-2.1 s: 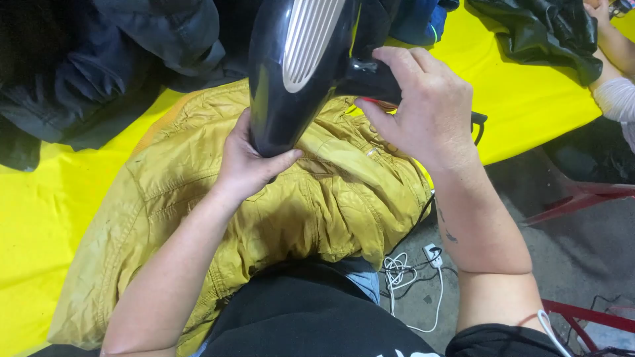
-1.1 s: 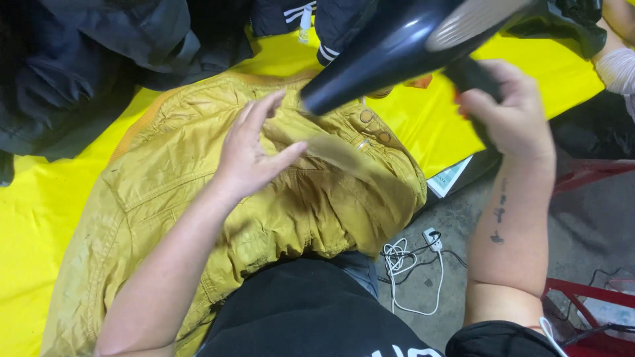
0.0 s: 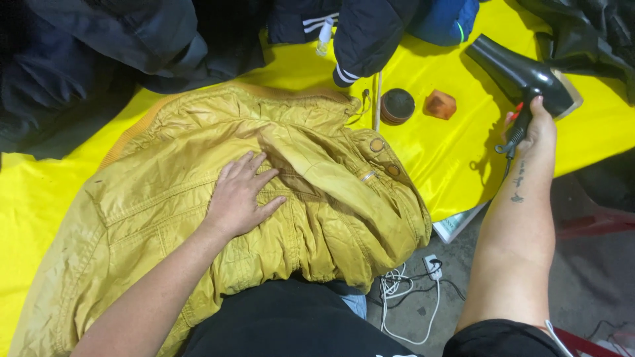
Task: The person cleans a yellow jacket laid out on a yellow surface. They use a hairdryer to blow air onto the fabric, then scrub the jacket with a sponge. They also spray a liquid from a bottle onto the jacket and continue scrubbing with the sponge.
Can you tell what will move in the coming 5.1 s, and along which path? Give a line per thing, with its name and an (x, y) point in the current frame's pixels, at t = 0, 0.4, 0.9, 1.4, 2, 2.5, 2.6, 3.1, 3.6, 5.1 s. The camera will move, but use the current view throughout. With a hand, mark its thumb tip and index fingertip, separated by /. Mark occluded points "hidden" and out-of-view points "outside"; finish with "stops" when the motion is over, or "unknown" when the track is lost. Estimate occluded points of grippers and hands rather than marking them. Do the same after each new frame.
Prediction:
black hair dryer: (529, 82) (524, 80) (522, 81) (503, 97) stops
yellow jacket: (248, 198) (248, 198) (248, 198) (248, 198) (257, 202) (266, 198) (266, 198) (258, 206) (243, 205) (240, 211)
left hand: (286, 198)/(278, 169) (285, 202)/(277, 173) (285, 197)/(278, 170) (231, 195)/(227, 170) (124, 255)/(103, 210) (147, 221)/(144, 215) (147, 221)/(147, 212) (124, 209)/(119, 194) (18, 128)/(4, 98) outside/(290, 300)
right hand: (537, 93)/(525, 105) (509, 96)/(507, 105) (506, 99)/(531, 105) (294, 172)/(310, 131) (244, 214)/(257, 169) (252, 212)/(265, 167) (253, 212)/(264, 168) (253, 209)/(265, 167) (251, 208)/(264, 167) (262, 214)/(274, 170)

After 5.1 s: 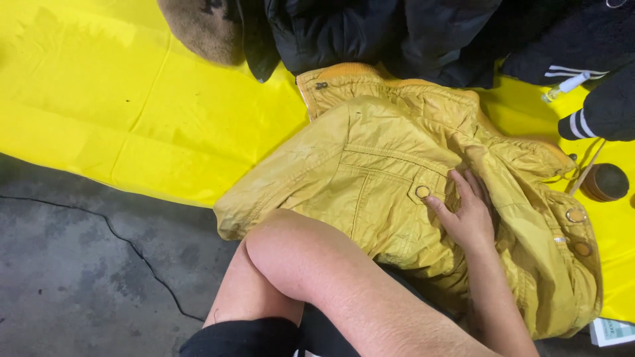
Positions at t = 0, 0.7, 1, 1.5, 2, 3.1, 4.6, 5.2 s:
orange sponge: outside outside outside outside outside (612, 168) (382, 145) (376, 149)
left hand: (525, 303)/(569, 262) (435, 206)/(445, 174) (435, 219)/(443, 182) (435, 206)/(441, 172) (437, 206)/(442, 173) (438, 207)/(445, 173) (346, 133)/(342, 129) (342, 126)/(332, 126)
right hand: (426, 200)/(452, 171) (430, 198)/(457, 170) (466, 201)/(488, 175) outside outside (618, 164)/(621, 163) (367, 150)/(383, 132) (371, 157)/(369, 157)

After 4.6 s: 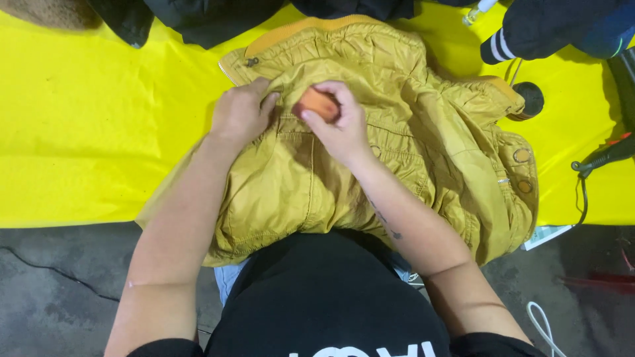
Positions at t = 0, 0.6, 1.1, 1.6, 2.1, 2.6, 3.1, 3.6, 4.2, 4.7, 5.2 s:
orange sponge: (317, 104) (313, 109) (292, 112) (282, 108) (313, 94) (313, 114) (291, 110) (309, 114) (315, 118) (308, 114) (291, 114)
left hand: (275, 97)/(268, 93) (268, 89)/(256, 91) (263, 91)/(258, 87) stops
right hand: (303, 114)/(316, 89) (309, 120)/(307, 121) (288, 123)/(291, 116) (277, 116)/(281, 107) (300, 106)/(305, 97) (307, 120)/(312, 115) (286, 115)/(292, 108) (300, 121)/(307, 111) (311, 122)/(317, 120) (304, 118)/(311, 116) (285, 122)/(291, 116)

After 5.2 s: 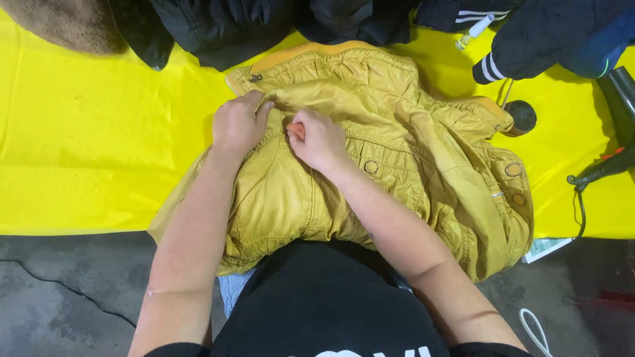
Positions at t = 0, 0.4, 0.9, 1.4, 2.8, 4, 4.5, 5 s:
orange sponge: (296, 129) (334, 131) (562, 102) (526, 109) (436, 87) (332, 127) (322, 126) (311, 118)
left hand: (270, 106)/(264, 101) (267, 104)/(257, 102) (264, 100)/(250, 105) (264, 103)/(252, 102) (266, 104)/(256, 102) (274, 112)/(278, 96) (270, 109)/(276, 96) (267, 108)/(272, 95)
right hand: (290, 136)/(296, 130) (329, 135)/(333, 124) (548, 106)/(562, 89) (525, 112)/(525, 107) (441, 83)/(447, 69) (325, 133)/(328, 130) (319, 138)/(318, 137) (309, 131)/(310, 123)

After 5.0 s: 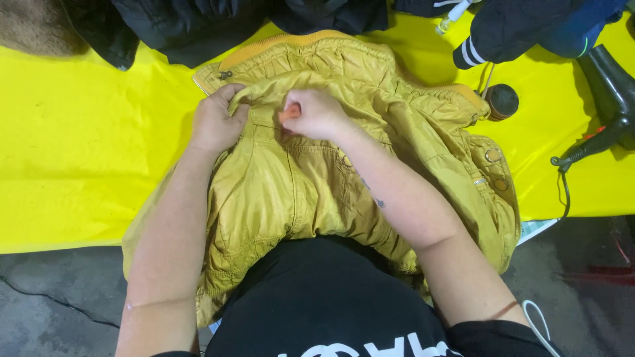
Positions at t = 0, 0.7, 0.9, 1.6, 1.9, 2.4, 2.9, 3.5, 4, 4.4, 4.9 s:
orange sponge: (290, 113) (297, 111) (311, 113) (328, 119) (346, 119) (325, 122) (325, 106) (283, 120) (269, 125) (293, 129) (278, 120)
right hand: (288, 126)/(289, 118) (295, 121)/(297, 117) (311, 121)/(311, 120) (325, 131)/(327, 124) (343, 133)/(341, 125) (323, 136)/(324, 125) (317, 119)/(318, 110) (280, 129)/(282, 122) (263, 131)/(268, 123) (287, 136)/(293, 131) (275, 129)/(281, 124)

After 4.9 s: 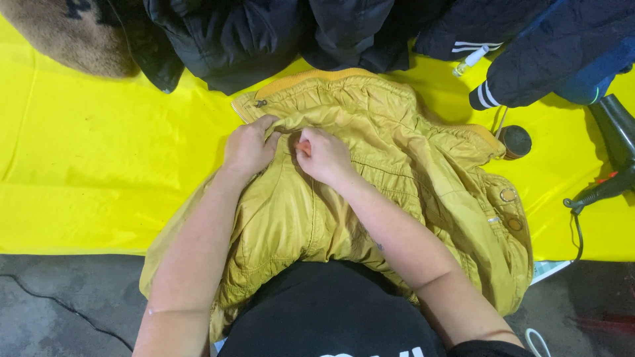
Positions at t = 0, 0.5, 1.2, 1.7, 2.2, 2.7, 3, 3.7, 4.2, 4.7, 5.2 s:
yellow jacket: (347, 189) (346, 190) (351, 191) (344, 178) stops
orange sponge: (303, 147) (296, 147) (394, 163) (383, 124) (390, 117) (378, 123) (367, 135) (374, 134) (368, 157) (365, 158) (362, 152)
left hand: (277, 136)/(278, 124) (277, 136)/(279, 123) (278, 152)/(267, 128) (267, 130)/(263, 117) (334, 164)/(339, 138) (358, 171)/(356, 121) (360, 171)/(352, 112) (364, 176)/(358, 135) (362, 178)/(363, 135) stops
right hand: (298, 155)/(304, 150) (289, 153)/(295, 148) (390, 163)/(401, 151) (370, 123)/(383, 121) (376, 119)/(388, 114) (365, 126)/(376, 129) (358, 137)/(363, 132) (362, 137)/(363, 133) (363, 159)/(359, 157) (355, 164)/(358, 155) (355, 152)/(359, 148)

